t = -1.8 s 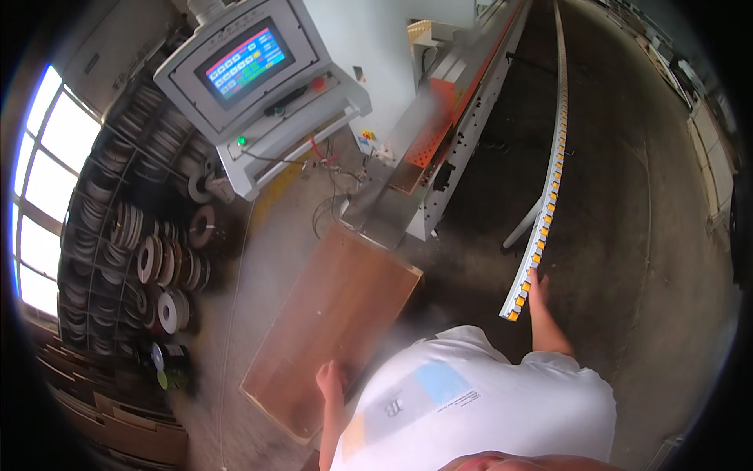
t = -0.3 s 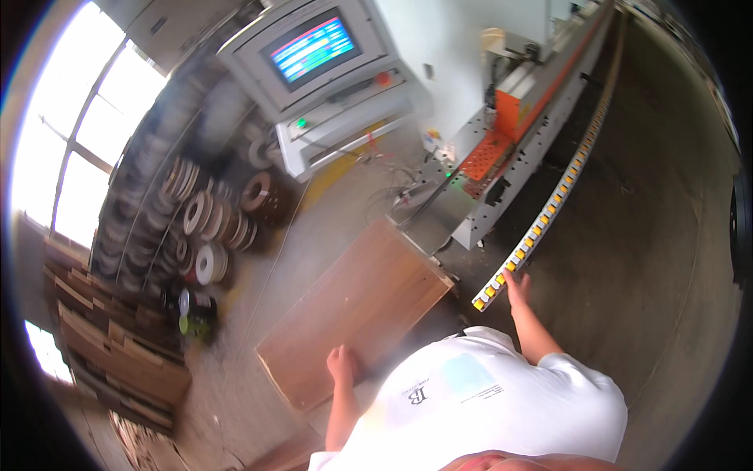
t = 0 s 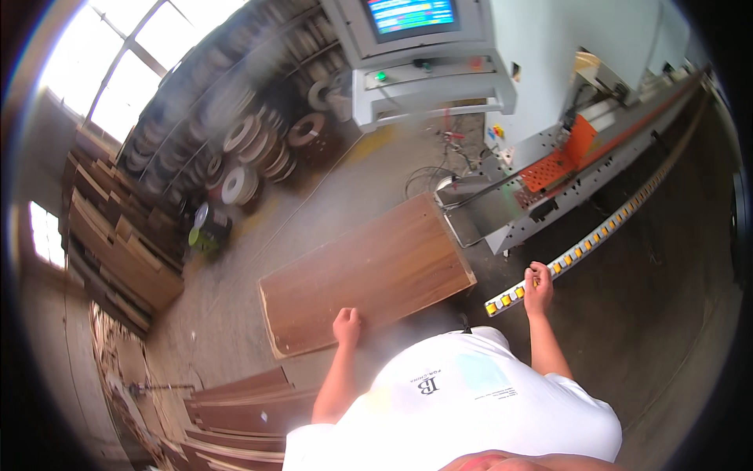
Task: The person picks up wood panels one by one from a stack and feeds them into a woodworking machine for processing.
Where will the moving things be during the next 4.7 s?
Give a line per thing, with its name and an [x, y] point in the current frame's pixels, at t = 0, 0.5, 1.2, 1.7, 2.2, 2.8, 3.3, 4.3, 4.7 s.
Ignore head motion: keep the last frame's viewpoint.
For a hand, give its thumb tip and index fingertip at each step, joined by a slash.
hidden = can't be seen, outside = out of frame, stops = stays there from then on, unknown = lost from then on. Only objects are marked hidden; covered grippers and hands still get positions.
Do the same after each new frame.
narrow brown wood panel: hidden outside outside outside outside outside [298, 470] [330, 424] [355, 355]
left hand: [354, 310]/[356, 315] [388, 381]/[387, 381] [417, 444]/[421, 443] outside outside [379, 452]/[382, 449] [360, 437]/[364, 428] [338, 425]/[340, 421] [349, 362]/[352, 357]
right hand: [530, 270]/[533, 266] [423, 304]/[415, 310] [417, 363]/[417, 366] [427, 353]/[425, 361] [433, 366]/[431, 367] [413, 387]/[413, 385] [368, 409]/[376, 405] [480, 294]/[487, 295] [527, 245]/[530, 252]

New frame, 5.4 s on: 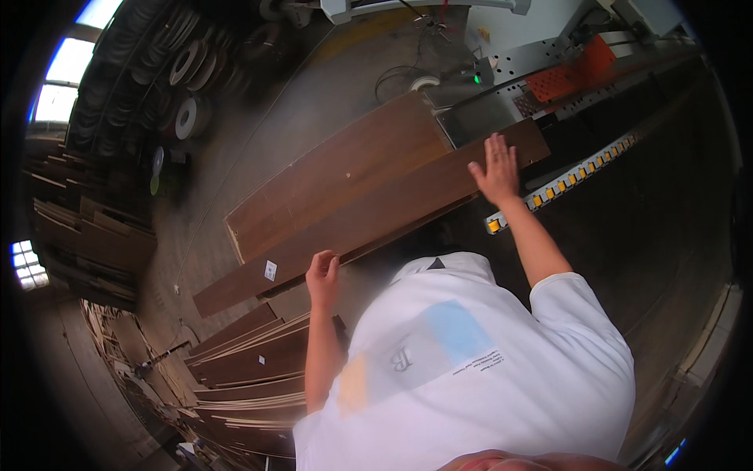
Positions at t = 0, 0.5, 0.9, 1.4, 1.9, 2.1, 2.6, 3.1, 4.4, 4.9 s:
narrow brown wood panel: [376, 215] [382, 210] [384, 194] [393, 166] [416, 147] [425, 141] [412, 151] [396, 157] [479, 116] [515, 102]
left hand: [338, 259]/[334, 253] [302, 279]/[285, 245] [318, 258]/[303, 224] [336, 231]/[319, 194] [358, 217]/[343, 186] [382, 229]/[370, 200] [383, 183]/[354, 163] [294, 222]/[268, 221] [376, 249]/[369, 229] [373, 248]/[368, 228]
right hand: [474, 164]/[489, 138] [445, 212]/[450, 219] [474, 163]/[479, 182] [488, 129]/[492, 150] [507, 117]/[510, 135] [524, 111]/[525, 128] [495, 130]/[503, 146] [418, 177]/[425, 192] [406, 183]/[414, 196] [435, 158]/[437, 173]

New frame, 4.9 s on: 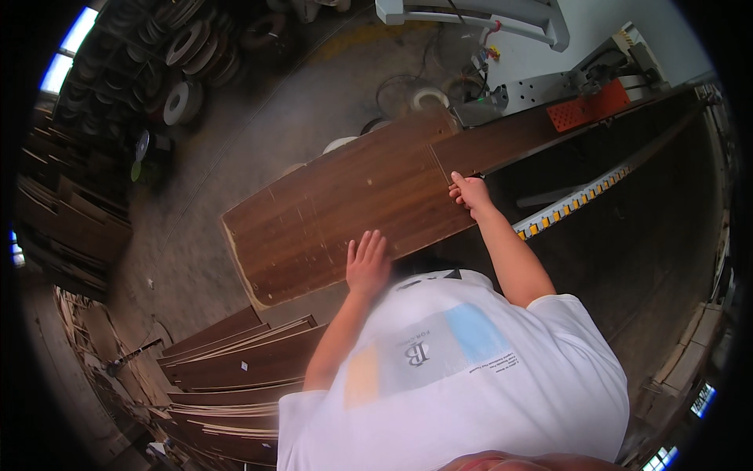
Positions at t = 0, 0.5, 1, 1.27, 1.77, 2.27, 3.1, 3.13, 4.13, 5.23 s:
left hand: [386, 258]/[384, 238] [386, 255]/[381, 234] [435, 208]/[449, 195] [453, 233]/[456, 216] [444, 274]/[438, 273] [412, 342]/[405, 332] [386, 447]/[388, 440] [382, 447]/[384, 440] [320, 430]/[327, 425] [345, 434]/[345, 434]
right hand: [453, 173]/[453, 188] [508, 161]/[484, 162] [535, 174]/[466, 170] [525, 185]/[451, 194] [496, 207]/[419, 243] [444, 292]/[376, 335] [354, 421]/[345, 443] [350, 422]/[343, 445] [288, 431]/[307, 456] [354, 345]/[367, 339]

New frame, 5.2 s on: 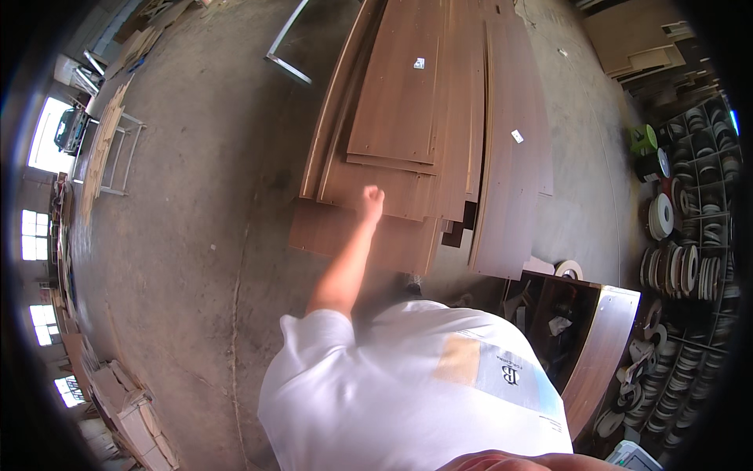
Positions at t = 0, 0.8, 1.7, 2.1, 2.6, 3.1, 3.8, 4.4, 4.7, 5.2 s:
wide grooved brown wood panel: [406, 80] [406, 72] [421, 94] [423, 100] [429, 144] [504, 202] [553, 241] [583, 294] [578, 333] [556, 404]
left hand: [383, 192]/[380, 189] [374, 156]/[372, 152] [395, 201]/[384, 196] [393, 198]/[384, 198] [405, 249]/[405, 252] [492, 293]/[493, 297] [486, 200]/[486, 209] [535, 232]/[532, 238] [557, 262]/[553, 267] [549, 356]/[543, 360]
right hand: [515, 326]/[514, 341] [510, 336]/[512, 349] [510, 315]/[510, 326] [507, 335]/[506, 344] [504, 347]/[499, 351] [540, 321]/[531, 320] [588, 337]/[579, 339] [576, 400]/[563, 401] [544, 432]/[533, 430] [491, 469]/[485, 466]

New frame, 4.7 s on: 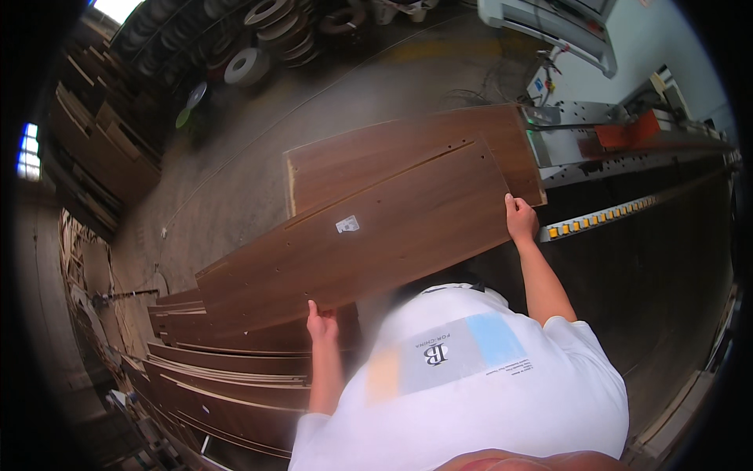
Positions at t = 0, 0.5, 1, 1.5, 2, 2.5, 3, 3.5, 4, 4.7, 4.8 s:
wide grooved brown wood panel: [362, 240] [487, 201] [523, 185] [529, 178] [536, 173] [548, 175] [526, 180] [554, 176] [576, 170] [606, 170] [606, 170]
left hand: [309, 302]/[317, 296] [405, 258]/[414, 256] [363, 254]/[374, 254] [370, 255]/[380, 255] [387, 253]/[391, 253] [439, 245]/[441, 245] [487, 247]/[486, 245] [407, 289]/[402, 288] [384, 282]/[384, 280] [381, 278]/[382, 277] [385, 274]/[387, 271]
right hand: [511, 194]/[512, 206] [580, 222]/[577, 228] [576, 233]/[573, 231] [585, 221]/[579, 213] [597, 218]/[587, 208] [621, 210]/[609, 202] [614, 202]/[611, 199] [525, 228]/[519, 236] [509, 224]/[507, 241] [515, 264]/[511, 277] [518, 282]/[512, 293]

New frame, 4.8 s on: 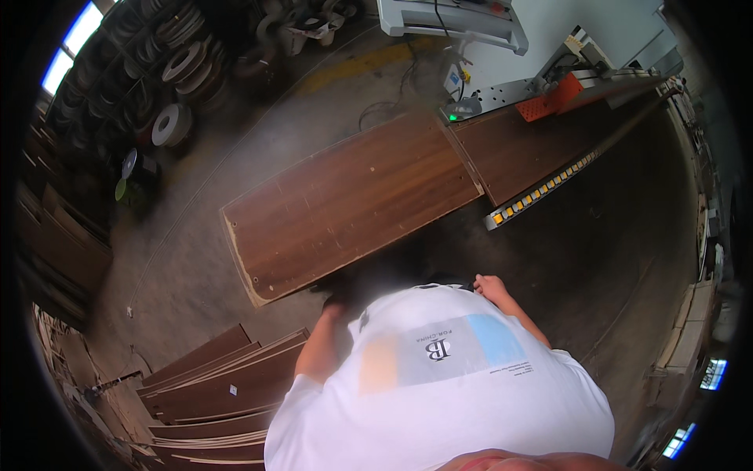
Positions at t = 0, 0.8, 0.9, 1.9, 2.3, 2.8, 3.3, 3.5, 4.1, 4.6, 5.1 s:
wide brown wood panel: outside outside outside outside outside outside outside outside outside outside [298, 447]
left hand: [347, 302]/[349, 298] [393, 321]/[385, 318] [401, 327]/[396, 325] [405, 407]/[405, 405] [357, 467]/[356, 470] [344, 470]/outside [354, 462]/[360, 468] [368, 455]/[373, 461] [386, 443]/[393, 432] [366, 423]/[367, 409] [361, 379]/[365, 364]
right hand: [478, 274]/[476, 285] [486, 279]/[482, 279] [488, 279]/[485, 280] [446, 296]/[443, 293] [432, 342]/[429, 339] [442, 345]/[440, 341] [425, 350]/[421, 346] [422, 355]/[419, 351] [436, 339]/[432, 334] [393, 328]/[394, 327] [341, 359]/[342, 355]

